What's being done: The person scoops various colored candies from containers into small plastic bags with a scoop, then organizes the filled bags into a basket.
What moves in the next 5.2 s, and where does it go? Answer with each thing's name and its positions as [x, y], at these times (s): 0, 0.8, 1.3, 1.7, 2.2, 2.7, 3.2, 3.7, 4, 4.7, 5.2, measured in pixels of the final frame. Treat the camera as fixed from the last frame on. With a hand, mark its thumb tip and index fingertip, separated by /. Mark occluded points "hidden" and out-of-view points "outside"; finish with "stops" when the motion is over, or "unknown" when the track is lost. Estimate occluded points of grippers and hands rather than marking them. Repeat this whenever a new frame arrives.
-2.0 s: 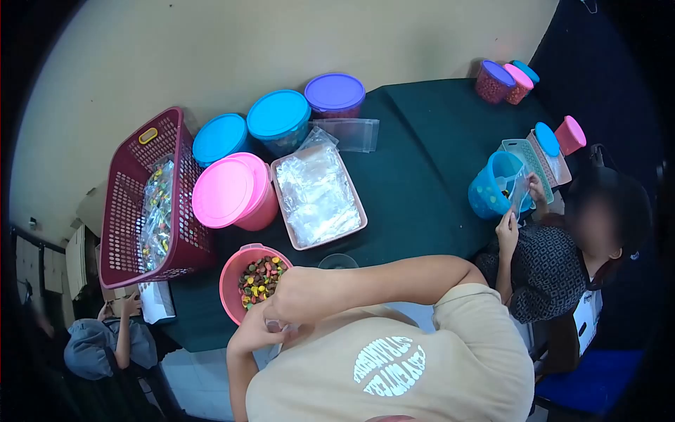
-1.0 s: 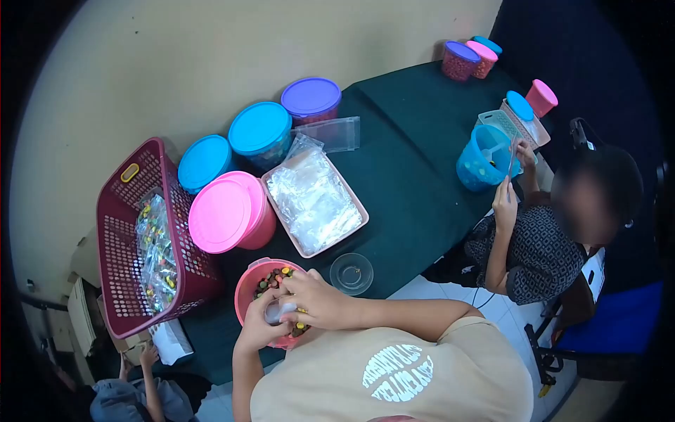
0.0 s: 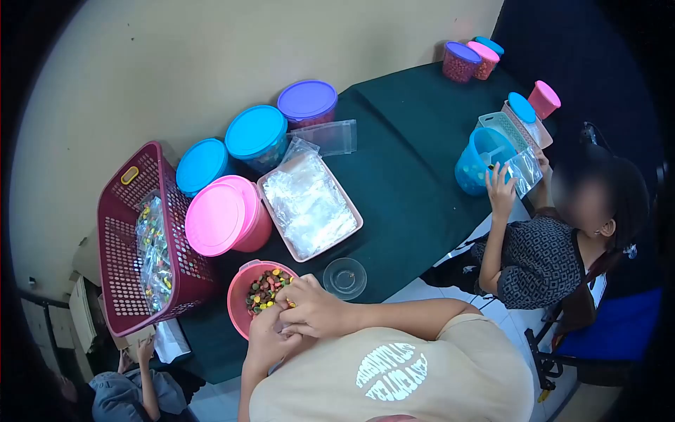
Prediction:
translucent plastic scoop: hidden [248, 342] [246, 302] [251, 332] [254, 331] [206, 369] [224, 363] [245, 352] [268, 321] [264, 326] [263, 320]
small clear zip bag: hidden [277, 326] [221, 342] [229, 336] [233, 332] [251, 345] [263, 343] [272, 341] [240, 350] [261, 348] [256, 339]
left hand: [299, 332]/[288, 309] [293, 326]/[273, 302] [235, 339]/[210, 325] [238, 331]/[222, 317] [243, 335]/[224, 316] [262, 354]/[251, 326] [275, 350]/[261, 322] [279, 345]/[262, 322] [257, 346]/[236, 334] [263, 337]/[245, 332] [266, 338]/[241, 334]
right hand: [289, 332]/[287, 324] [301, 315]/[311, 302] [290, 296]/[289, 289] [297, 326]/[298, 321] [310, 309]/[306, 309] [254, 325]/[257, 317] [258, 341]/[259, 326] [279, 322]/[279, 309] [292, 293]/[300, 286] [297, 295]/[302, 296] [288, 295]/[289, 289]

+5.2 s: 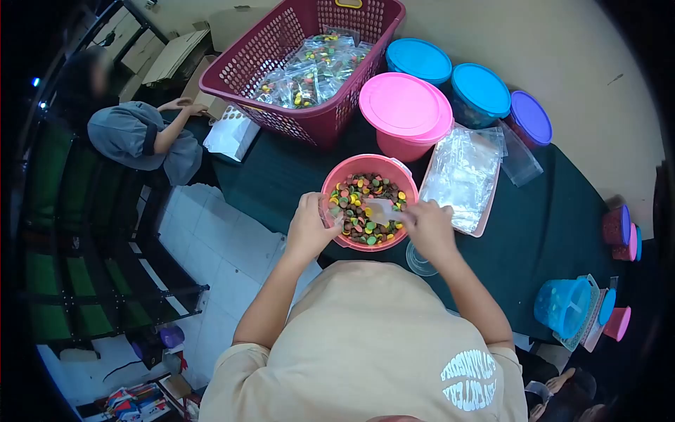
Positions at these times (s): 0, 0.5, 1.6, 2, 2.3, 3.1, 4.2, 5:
translucent plastic scoop: [382, 212] [362, 221] [408, 207] [458, 208] [450, 264] [437, 254] stops
round pink lid: [401, 104] [401, 104] [401, 104] [401, 104] [401, 104] [401, 104] [381, 197] [365, 199]
small clear zip bag: [330, 216] [327, 222] [364, 226] [381, 221] [349, 215] [332, 229] [292, 190] [224, 71]
left hand: [339, 226]/[324, 199] [343, 232]/[327, 201] [388, 235]/[381, 189] [402, 228]/[396, 187] [368, 220]/[362, 191] [354, 236]/[344, 213] [307, 183]/[291, 160] [220, 47]/[228, 30]
right hand: [403, 218]/[407, 214] [392, 231]/[392, 232] [447, 236]/[455, 224] [502, 239]/[509, 233] [467, 251]/[472, 253] [423, 189]/[441, 164] [380, 253]/[381, 245] [350, 252]/[353, 246]

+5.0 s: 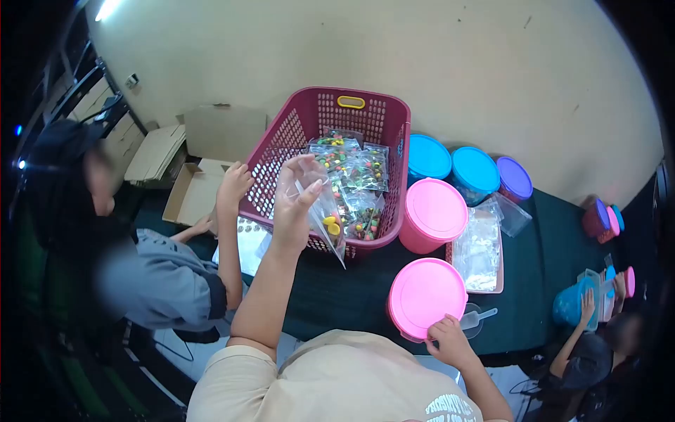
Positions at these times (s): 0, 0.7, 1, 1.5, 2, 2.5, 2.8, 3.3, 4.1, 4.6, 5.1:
small clear zip bag: [325, 214] [337, 191] [345, 193] [346, 178] [343, 188] [347, 186] [343, 192] [344, 200] [381, 181] [334, 196] [336, 191]
left hand: [321, 186]/[312, 159] [351, 187]/[336, 164] [354, 193]/[342, 169] [348, 194]/[339, 163] [347, 185]/[331, 148] [335, 168]/[344, 169] [345, 174]/[344, 174] [349, 179]/[345, 176] [296, 157]/[295, 164] [336, 176]/[326, 165] [329, 167]/[319, 158]
right hand: [428, 343]/[431, 337] [404, 338]/[418, 330] [412, 320]/[424, 313] [357, 171]/[359, 155] [356, 178]/[359, 176] [361, 169]/[366, 168] [356, 175]/[358, 173] [354, 180]/[355, 177] [399, 167]/[400, 171] [351, 176]/[355, 179] [354, 176]/[362, 182]

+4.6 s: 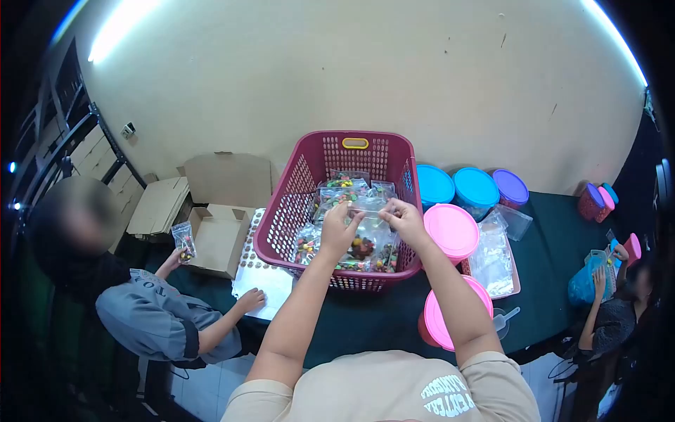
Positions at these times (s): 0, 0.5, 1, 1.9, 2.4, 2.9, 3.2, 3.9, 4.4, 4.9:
small clear zip bag: [366, 235] [369, 229] [377, 235] [372, 236] [368, 216] [372, 222] [364, 229] [392, 225] [370, 207] [379, 192]
left hand: [366, 216]/[354, 207] [363, 209]/[351, 201] [372, 218]/[370, 216] [369, 218]/[365, 218] [358, 213]/[350, 206] [367, 218]/[364, 215] [356, 210]/[356, 216] [383, 238]/[376, 227] [374, 225]/[352, 200] [369, 216]/[353, 196]
right hand: [379, 214]/[382, 216] [380, 214]/[388, 218] [375, 220]/[382, 209] [377, 221]/[383, 219] [377, 219]/[384, 218] [372, 223]/[385, 203] [376, 220]/[380, 219] [403, 201]/[398, 204] [374, 232]/[373, 226] [379, 224]/[380, 212]

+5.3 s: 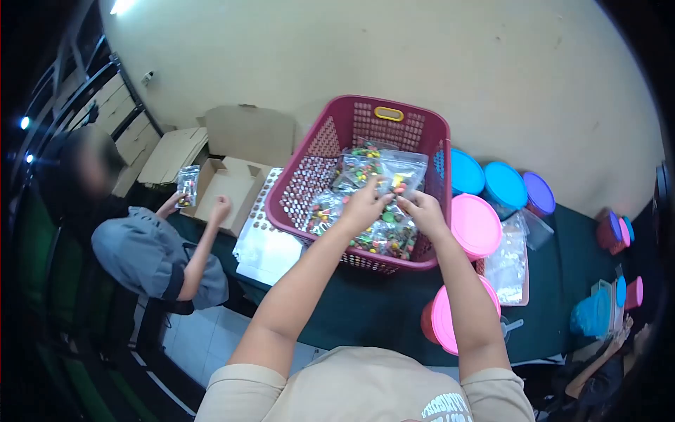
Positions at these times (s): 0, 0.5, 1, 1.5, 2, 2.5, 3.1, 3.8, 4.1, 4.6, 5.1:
round pink lid: [461, 314] [461, 314] [461, 314] [461, 314] [461, 314] [461, 314] [461, 314] [461, 314] [469, 311] [468, 264] [480, 214]
small clear zip bag: [401, 176] [437, 240] hidden hidden hidden hidden hidden hidden hidden hidden hidden
small clear zip bag: hidden hidden [502, 270] [504, 269] [541, 299] [524, 349] [516, 355] [457, 356] [427, 326] [419, 325] [401, 324]
left hand: [392, 198]/[383, 179] [357, 216]/[354, 202] [472, 322]/[479, 318] [484, 332]/[489, 328] [538, 326]/[520, 302] [525, 360]/[534, 336] [520, 365]/[533, 333] [459, 362]/[472, 345] [429, 336]/[444, 303] [423, 337]/[438, 306] [407, 335]/[413, 306]
right hand: [397, 201]/[402, 205] [485, 262]/[494, 252] [496, 298]/[506, 277] [514, 278]/[522, 264] [550, 326]/[554, 323] [538, 350]/[540, 340] [515, 365]/[517, 360] [475, 356]/[477, 351] [455, 350]/[464, 336] [466, 294]/[474, 290] [476, 243]/[480, 236]

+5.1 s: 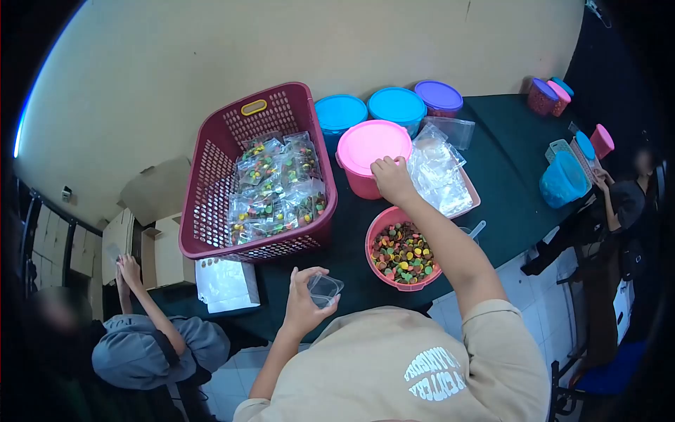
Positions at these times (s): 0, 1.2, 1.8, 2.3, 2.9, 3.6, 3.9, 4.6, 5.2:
translucent plastic scoop: [476, 230] [461, 242] [408, 238] [431, 231] [439, 216] [440, 252] [447, 231] [424, 259] [432, 231]
pink tub of colored candies: [404, 250] [402, 254] [419, 246] [418, 245] [421, 244] [426, 244] [425, 246] [420, 247] [405, 252]
round pink lid: [376, 148] [362, 153] stops
small clear zip bag: [324, 290] [387, 288] [397, 283] [399, 279] [403, 269] [409, 268] [408, 270] [402, 268] [395, 272]
left hand: [335, 298]/[318, 270] [374, 268]/[359, 260] [402, 270]/[379, 258] [406, 265]/[381, 256] [414, 258]/[387, 250] [422, 258]/[397, 251] [420, 260]/[395, 255] [419, 262]/[388, 259] [405, 273]/[377, 266]
right hand: [373, 178]/[373, 170] [471, 234]/[476, 225] [425, 241]/[428, 233] [449, 228]/[448, 224] [456, 218]/[457, 214] [463, 251]/[457, 244] [466, 236]/[461, 230] [438, 257]/[439, 265] [447, 221]/[444, 230]

